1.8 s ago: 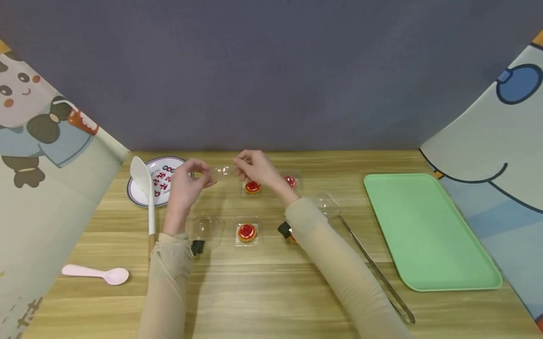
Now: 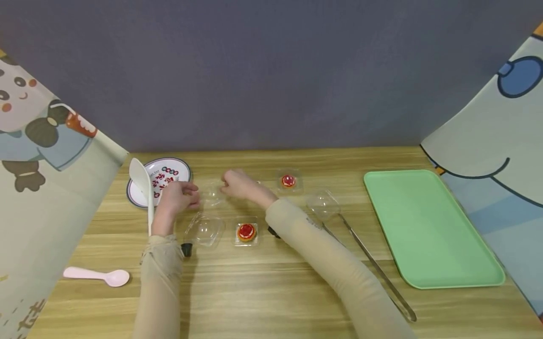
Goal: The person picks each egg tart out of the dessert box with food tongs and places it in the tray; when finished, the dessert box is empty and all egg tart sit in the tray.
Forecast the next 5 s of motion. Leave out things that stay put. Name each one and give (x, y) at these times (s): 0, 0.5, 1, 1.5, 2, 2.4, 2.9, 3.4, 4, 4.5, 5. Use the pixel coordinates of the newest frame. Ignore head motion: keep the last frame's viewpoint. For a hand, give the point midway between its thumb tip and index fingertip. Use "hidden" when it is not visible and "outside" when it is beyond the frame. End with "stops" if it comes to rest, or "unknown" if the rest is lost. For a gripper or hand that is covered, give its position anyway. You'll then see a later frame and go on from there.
left hand: (198, 195) (197, 195) (192, 189) (215, 177) (247, 178) (260, 179) (274, 181) (279, 184) (276, 185) (277, 186) (281, 188)
right hand: (224, 190) (220, 184) (223, 175) (242, 166) (267, 159) (285, 158) (297, 161) (299, 169) (300, 173) stops

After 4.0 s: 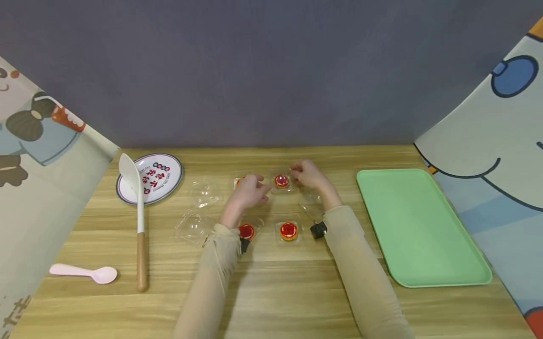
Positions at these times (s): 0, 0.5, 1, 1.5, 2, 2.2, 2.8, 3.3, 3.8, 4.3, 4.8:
left hand: (269, 182) (269, 184) (273, 185) (271, 188) (270, 194) (270, 192) (269, 189) stops

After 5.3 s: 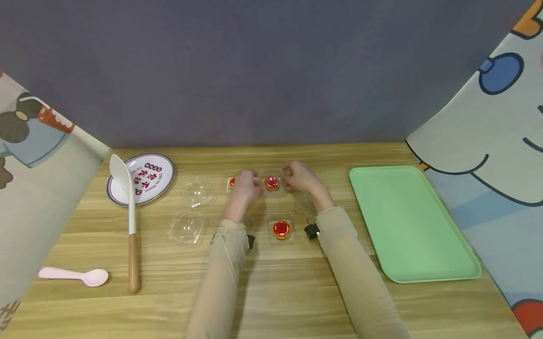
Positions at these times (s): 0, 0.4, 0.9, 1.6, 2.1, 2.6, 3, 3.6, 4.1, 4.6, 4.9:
clear plastic dome lid: (271, 180) (272, 177) (275, 167) (288, 159) (299, 161) (302, 167) (306, 171) (305, 174) stops
left hand: (261, 183) (261, 179) (264, 170) (274, 156) (286, 161) (292, 170) (298, 173) (299, 176) (292, 172) (266, 200) (274, 218)
right hand: (287, 175) (288, 170) (290, 160) (305, 149) (313, 157) (317, 164) (319, 167) (320, 168) (321, 164) (325, 167) (339, 198)

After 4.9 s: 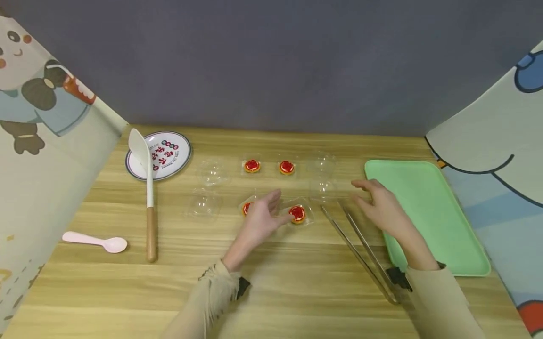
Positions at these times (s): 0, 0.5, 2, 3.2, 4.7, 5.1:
metal food tongs: (363, 252) (363, 252) (365, 251) (388, 247) (356, 227) (352, 220)
right hand: (355, 189) (365, 231) (359, 242) (391, 247) (365, 235) (362, 228)

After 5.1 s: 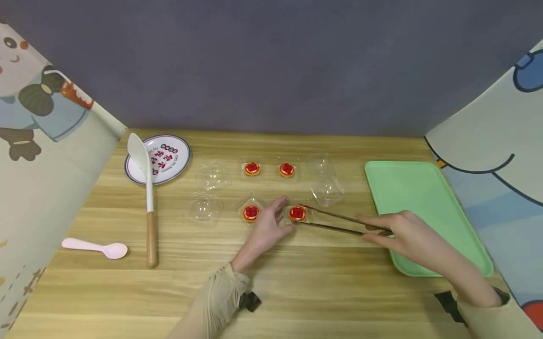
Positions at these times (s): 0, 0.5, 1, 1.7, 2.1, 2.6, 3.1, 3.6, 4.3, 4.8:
metal food tongs: (356, 224) (354, 222) (352, 222) (349, 221) (350, 222) (361, 224) (384, 225) (425, 230) (453, 235) (458, 238)
red-topped egg tart: (297, 214) (297, 214) (297, 214) (295, 214) (297, 212) (304, 208) (325, 201) (365, 197) (394, 202) (397, 203)
right hand: (363, 230) (361, 227) (359, 229) (356, 224) (358, 225) (370, 227) (396, 230) (436, 235) (462, 238) (467, 241)

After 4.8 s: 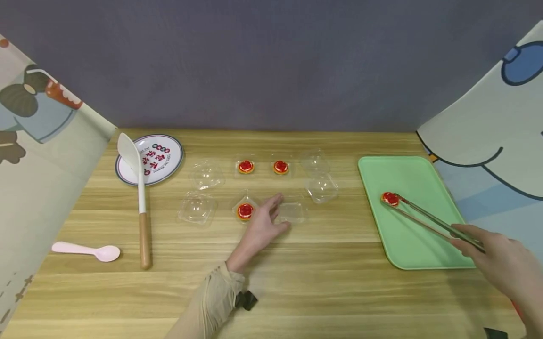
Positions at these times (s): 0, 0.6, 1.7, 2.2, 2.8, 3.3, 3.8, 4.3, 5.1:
metal food tongs: (450, 232) (452, 233) (394, 208) (346, 212) (311, 213) (301, 212) (294, 209) (295, 208) (295, 203)
left hand: (287, 210) (287, 210) (244, 197) (237, 202) (238, 203) stops
right hand: (458, 234) (462, 236) (408, 217) (360, 220) (322, 219) (311, 215) (303, 212) (303, 212) (304, 205)

